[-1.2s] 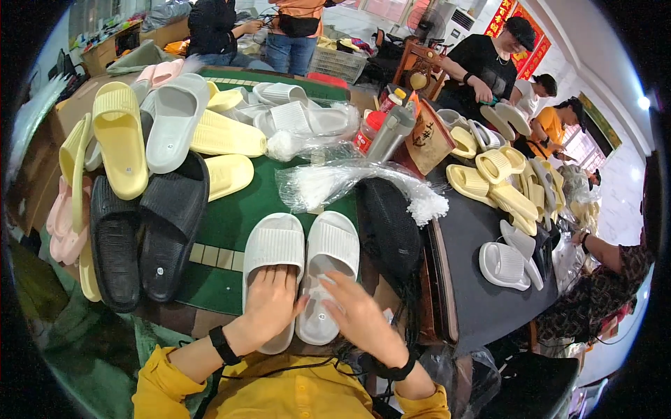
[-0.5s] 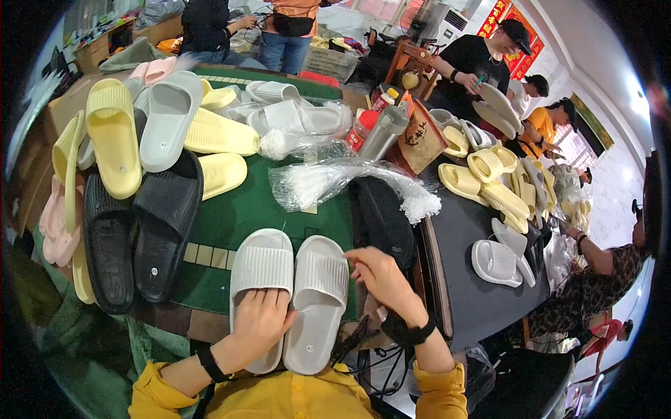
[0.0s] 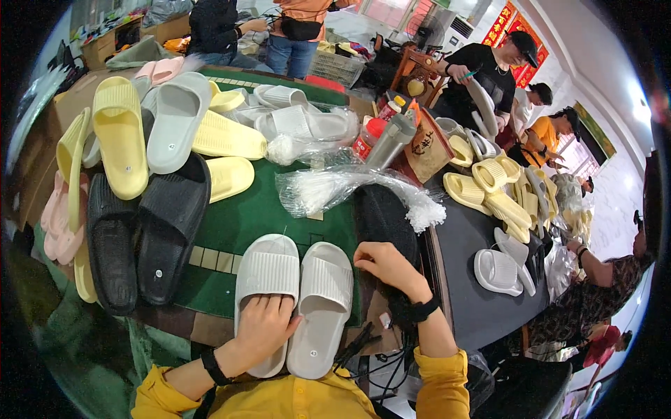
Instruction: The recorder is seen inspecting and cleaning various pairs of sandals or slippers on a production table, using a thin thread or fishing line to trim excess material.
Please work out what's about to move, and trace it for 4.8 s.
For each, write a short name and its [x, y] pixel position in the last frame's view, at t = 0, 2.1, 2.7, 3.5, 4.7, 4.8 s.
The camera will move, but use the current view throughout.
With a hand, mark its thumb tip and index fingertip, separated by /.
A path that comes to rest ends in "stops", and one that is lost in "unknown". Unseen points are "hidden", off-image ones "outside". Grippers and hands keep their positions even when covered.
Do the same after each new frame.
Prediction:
thin clear plastic tie: [344, 257] [315, 236] [321, 241] [322, 244] [316, 233] [311, 231]
left hand: [299, 319]/[287, 305] [297, 220]/[303, 220] [315, 236]/[316, 235] [315, 242]/[315, 241] [302, 253]/[303, 249] [292, 288]/[295, 274]
right hand: [360, 263]/[359, 258] [331, 243]/[330, 240] [330, 238]/[330, 233] [328, 243]/[328, 236] [320, 235]/[319, 234] [325, 234]/[323, 233]

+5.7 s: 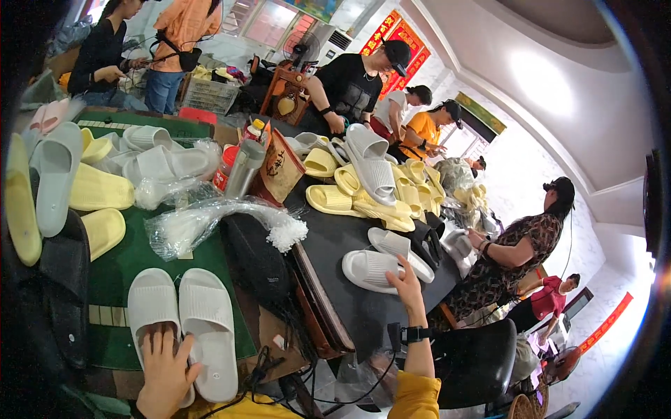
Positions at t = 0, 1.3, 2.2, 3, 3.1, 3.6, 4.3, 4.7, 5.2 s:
pair of light grey slippers: [183, 330] [154, 333] [28, 193] [26, 167] [19, 166] [23, 177] stops
pair of off-white slippers: [386, 264] [383, 260] [369, 284] [313, 312] [286, 310] [168, 298] [173, 323] [182, 334] [184, 338]
left hand: [199, 372]/[186, 340] [167, 352]/[162, 328] [33, 221]/[26, 181] unknown
right hand: [387, 273]/[394, 259] [401, 266]/[397, 251] [395, 288]/[381, 274] [349, 322]/[334, 305] [323, 321]/[318, 303] [197, 304]/[195, 277] [225, 323]/[227, 296] [233, 335]/[234, 298] [239, 344]/[238, 310]

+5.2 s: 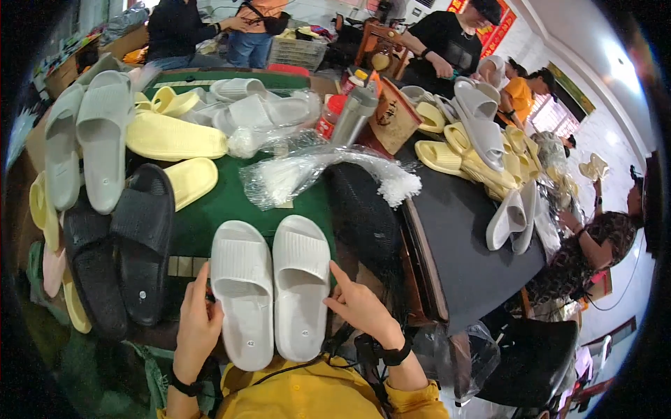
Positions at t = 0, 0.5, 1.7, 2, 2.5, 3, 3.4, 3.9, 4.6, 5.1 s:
thin clear plastic tie: hidden hidden [458, 203] [544, 278] [419, 357] [277, 353] [259, 354] [253, 314] [261, 280] [284, 225]
left hand: [217, 307]/[206, 265] [215, 304]/[207, 266] [276, 205]/[282, 187] [268, 209]/[278, 189] [374, 363]/[395, 330] [270, 368]/[270, 361] [248, 374]/[255, 367] [247, 338]/[250, 327] [265, 308]/[255, 292] [265, 308]/[251, 302]
right hand: [329, 301]/[334, 264] [421, 240]/[417, 229] [495, 213]/[488, 212] [569, 301]/[569, 290] [453, 371]/[454, 373] [493, 297]/[502, 278] [375, 285]/[369, 283] [302, 309]/[304, 277] [343, 241]/[336, 234] [293, 227]/[307, 222]

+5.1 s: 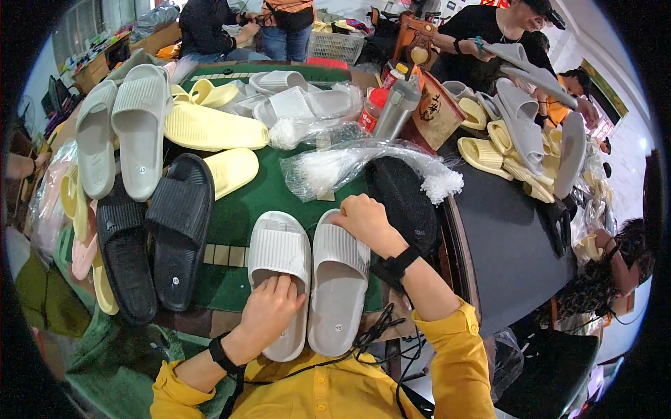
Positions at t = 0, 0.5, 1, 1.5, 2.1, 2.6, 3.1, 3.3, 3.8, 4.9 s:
pair of off-white slippers: [310, 283] [310, 284] [310, 287] [310, 287] [310, 287] [310, 287] [310, 287] [310, 287] [307, 276] [318, 271]
pair of pale grey slippers: [522, 124] [522, 124] [522, 124] [522, 124] [522, 124] [522, 124] [522, 124] [522, 124] [522, 124] [538, 140]
thin clear plastic tie: [325, 218] [295, 208] [296, 217] [287, 215] [300, 214] [300, 220] [300, 218] [303, 214] hidden hidden
left hand: [300, 299]/[286, 293] [305, 301]/[291, 291] [294, 290]/[292, 282] [287, 222]/[289, 220] [297, 219]/[299, 222] [295, 219]/[299, 220] [296, 220]/[298, 218] [287, 220]/[291, 211] [300, 321]/[314, 295] [333, 307]/[326, 278]
right hand: [334, 220]/[348, 215] [300, 213]/[299, 204] [301, 213]/[300, 211] [293, 217]/[291, 214] [307, 216]/[305, 210] [304, 219]/[305, 215] [303, 220]/[306, 218] [312, 213]/[315, 210] [337, 200]/[338, 195] [545, 179]/[539, 177]

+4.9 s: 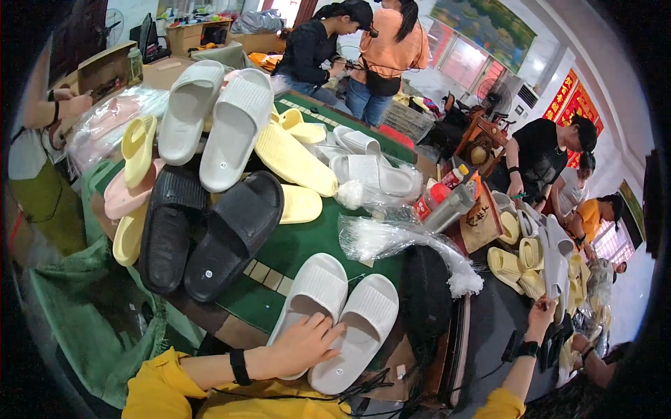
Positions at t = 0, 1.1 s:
pair of off-white slippers: [335, 319] [265, 132]
pair of pale grey slippers: [557, 262] [491, 289]
left hand: [336, 353]/[342, 327] [257, 148]/[256, 120]
right hand: [552, 298]/[547, 296] [493, 387]/[485, 386]

